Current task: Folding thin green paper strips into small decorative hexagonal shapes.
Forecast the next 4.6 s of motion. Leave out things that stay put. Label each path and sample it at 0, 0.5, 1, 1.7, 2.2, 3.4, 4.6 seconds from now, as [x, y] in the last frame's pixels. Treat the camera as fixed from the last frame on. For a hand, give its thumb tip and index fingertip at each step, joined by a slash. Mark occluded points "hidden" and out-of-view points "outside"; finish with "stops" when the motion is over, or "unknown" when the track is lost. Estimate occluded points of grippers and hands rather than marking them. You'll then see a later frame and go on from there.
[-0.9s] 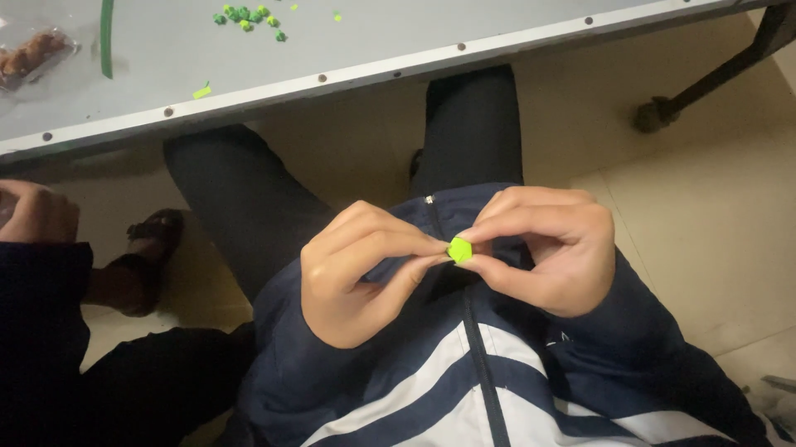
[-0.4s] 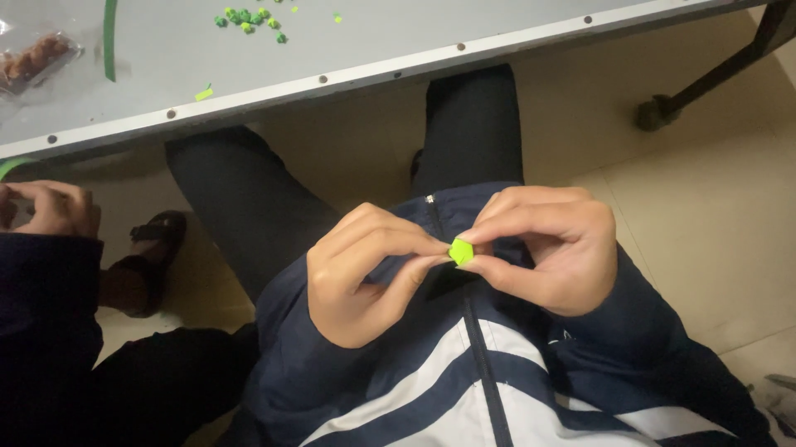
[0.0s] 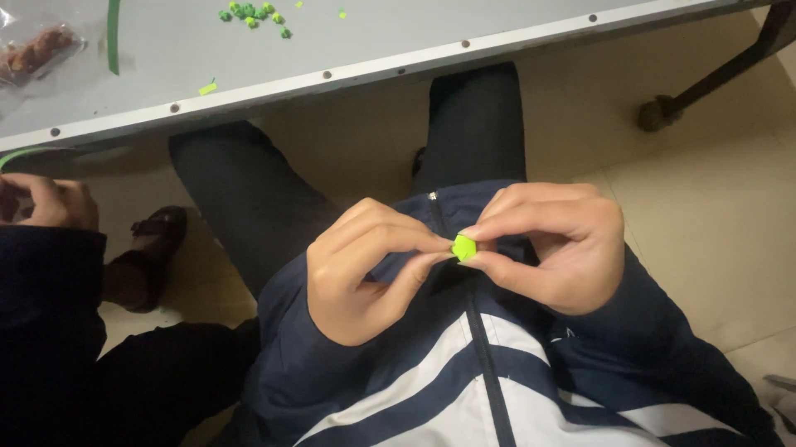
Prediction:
lime green paper star: [464, 247] [465, 253] [464, 262] [470, 261] [463, 252] [469, 259] [471, 270]
left hand: [444, 248]/[444, 249] [444, 248]/[443, 253] [447, 257]/[443, 260] [451, 265]/[451, 264] [450, 256]/[447, 255] [452, 260]/[451, 258] [448, 270]/[450, 268]
right hand: [458, 257]/[465, 234] [460, 262]/[465, 241] [457, 279]/[463, 249] [461, 281]/[471, 249] [455, 275]/[468, 244] [466, 279]/[468, 252] [457, 306]/[471, 265]

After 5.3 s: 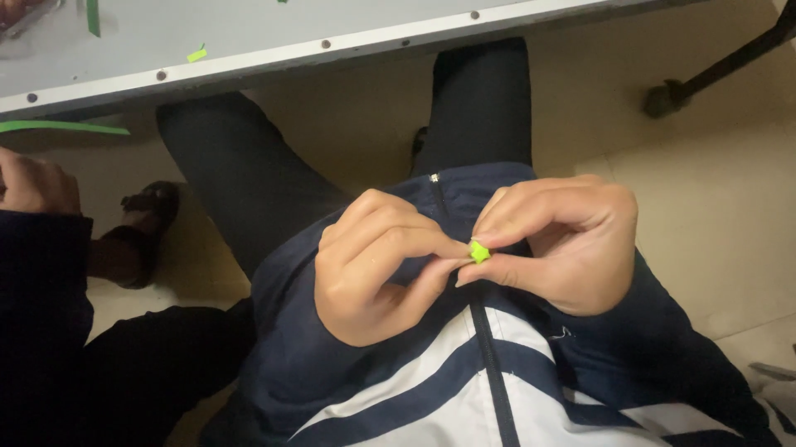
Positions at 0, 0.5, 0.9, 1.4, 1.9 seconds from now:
left hand: [468, 249]/[462, 252] [460, 250]/[454, 252] [456, 251]/[452, 253] [468, 251]/[461, 250] [450, 236]/[444, 231]
right hand: [457, 286]/[481, 249] [461, 295]/[472, 241] [472, 280]/[483, 246] [454, 280]/[478, 249] [455, 260]/[486, 243]

